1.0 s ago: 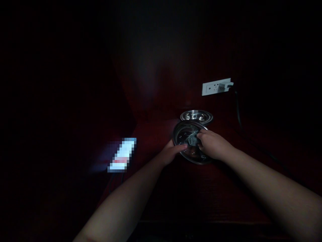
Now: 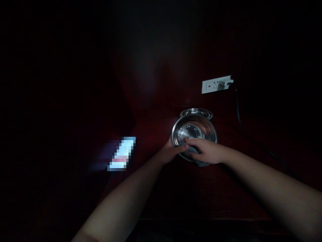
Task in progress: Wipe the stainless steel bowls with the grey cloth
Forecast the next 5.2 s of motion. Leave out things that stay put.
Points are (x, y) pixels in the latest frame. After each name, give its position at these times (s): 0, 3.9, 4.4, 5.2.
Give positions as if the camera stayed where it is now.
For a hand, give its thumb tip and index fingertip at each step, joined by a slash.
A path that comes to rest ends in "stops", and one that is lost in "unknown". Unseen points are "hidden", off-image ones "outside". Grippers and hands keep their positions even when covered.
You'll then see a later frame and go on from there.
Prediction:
grey cloth: (194, 153) hidden hidden (189, 146)

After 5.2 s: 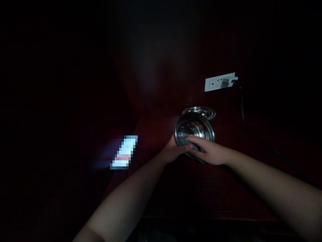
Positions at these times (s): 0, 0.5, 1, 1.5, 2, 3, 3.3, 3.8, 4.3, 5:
grey cloth: (191, 145) (197, 149) (196, 147) (197, 149) (195, 147) (195, 146) (192, 139) (193, 141) stops
left hand: (194, 147)/(190, 133) (195, 149)/(193, 131) (194, 151)/(187, 129) (194, 148)/(190, 130) (189, 142)/(185, 127) (193, 148)/(190, 131) (190, 143)/(186, 130) (190, 144)/(184, 129) (192, 148)/(184, 128) (186, 138)/(182, 129)
right hand: (189, 150)/(184, 148) (196, 153)/(192, 153) (197, 152)/(190, 152) (197, 152)/(189, 151) (197, 151)/(189, 149) (195, 150)/(188, 147) (194, 143)/(191, 141) (192, 146)/(190, 144) (192, 149)/(190, 149) (193, 147)/(193, 146)

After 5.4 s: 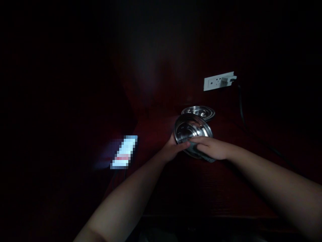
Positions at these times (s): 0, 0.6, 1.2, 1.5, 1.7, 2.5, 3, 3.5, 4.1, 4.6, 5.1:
grey cloth: (197, 151) (196, 147) (196, 147) (198, 151) (198, 150) (194, 145) (193, 141) (196, 149) (196, 150) (196, 148) (202, 156)
left hand: (190, 144)/(185, 127) (192, 144)/(187, 127) (192, 148)/(185, 127) (194, 150)/(186, 127) (194, 150)/(186, 128) (192, 146)/(186, 129) (192, 145)/(187, 128) (191, 145)/(186, 128) (192, 144)/(188, 128) (193, 146)/(187, 127) (193, 148)/(186, 128)
right hand: (193, 146)/(188, 149) (194, 147)/(189, 148) (193, 148)/(188, 148) (192, 149)/(188, 151) (193, 150)/(189, 151) (192, 148)/(189, 147) (196, 143)/(191, 140) (196, 152)/(190, 150) (197, 154)/(187, 151) (197, 152)/(188, 149) (192, 146)/(185, 150)

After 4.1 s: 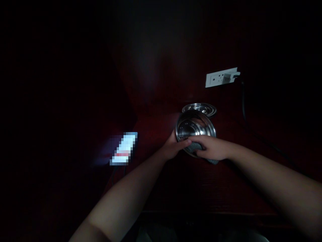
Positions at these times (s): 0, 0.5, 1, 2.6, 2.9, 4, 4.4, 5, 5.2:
grey cloth: (197, 148) (197, 146) (203, 154) (196, 144) (196, 144) (198, 148) (197, 145) (196, 143) (196, 142)
left hand: (192, 142)/(188, 125) (194, 144)/(188, 125) (194, 146)/(187, 126) (195, 147)/(187, 128) (195, 148)/(188, 128) (195, 147)/(191, 128) (196, 148)/(191, 128) (194, 145)/(191, 128) (192, 141)/(186, 125)
right hand: (197, 152)/(187, 149) (197, 150)/(188, 147) (192, 144)/(185, 148) (190, 147)/(184, 143) (190, 147)/(182, 140) (189, 146)/(185, 147) (191, 146)/(185, 144) (191, 145)/(186, 143) (191, 144)/(187, 142)

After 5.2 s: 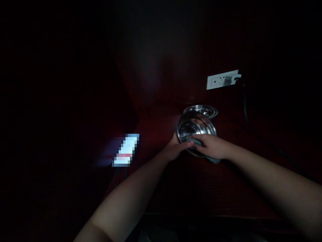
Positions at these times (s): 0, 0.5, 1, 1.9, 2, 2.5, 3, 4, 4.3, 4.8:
left hand: (194, 142)/(188, 127) (196, 149)/(187, 127) (192, 142)/(188, 127) (196, 148)/(192, 129) (196, 146)/(192, 128) (194, 143)/(190, 128) (194, 145)/(188, 126) (195, 148)/(188, 126) (195, 148)/(188, 126) (198, 156)/(191, 129)

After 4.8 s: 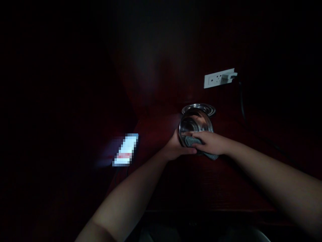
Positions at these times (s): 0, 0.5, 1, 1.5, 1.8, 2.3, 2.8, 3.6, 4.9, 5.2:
grey cloth: (195, 142) (195, 142) (193, 139) (192, 138) (194, 140) (196, 145) (196, 143) (196, 144) (189, 129) (189, 127)
left hand: (197, 153)/(190, 128) (196, 148)/(190, 128) (195, 146)/(188, 128) (196, 143)/(188, 126) (195, 142)/(188, 128) (190, 138)/(187, 128) (196, 145)/(187, 127) (192, 142)/(189, 128) (196, 146)/(196, 133) (194, 144)/(196, 131)
right hand: (192, 145)/(193, 146) (191, 144)/(188, 144) (190, 141)/(190, 140) (188, 142)/(188, 139) (191, 143)/(191, 142) (194, 146)/(190, 144) (193, 146)/(192, 145) (196, 144)/(187, 139) (191, 130)/(186, 127) (196, 129)/(192, 125)

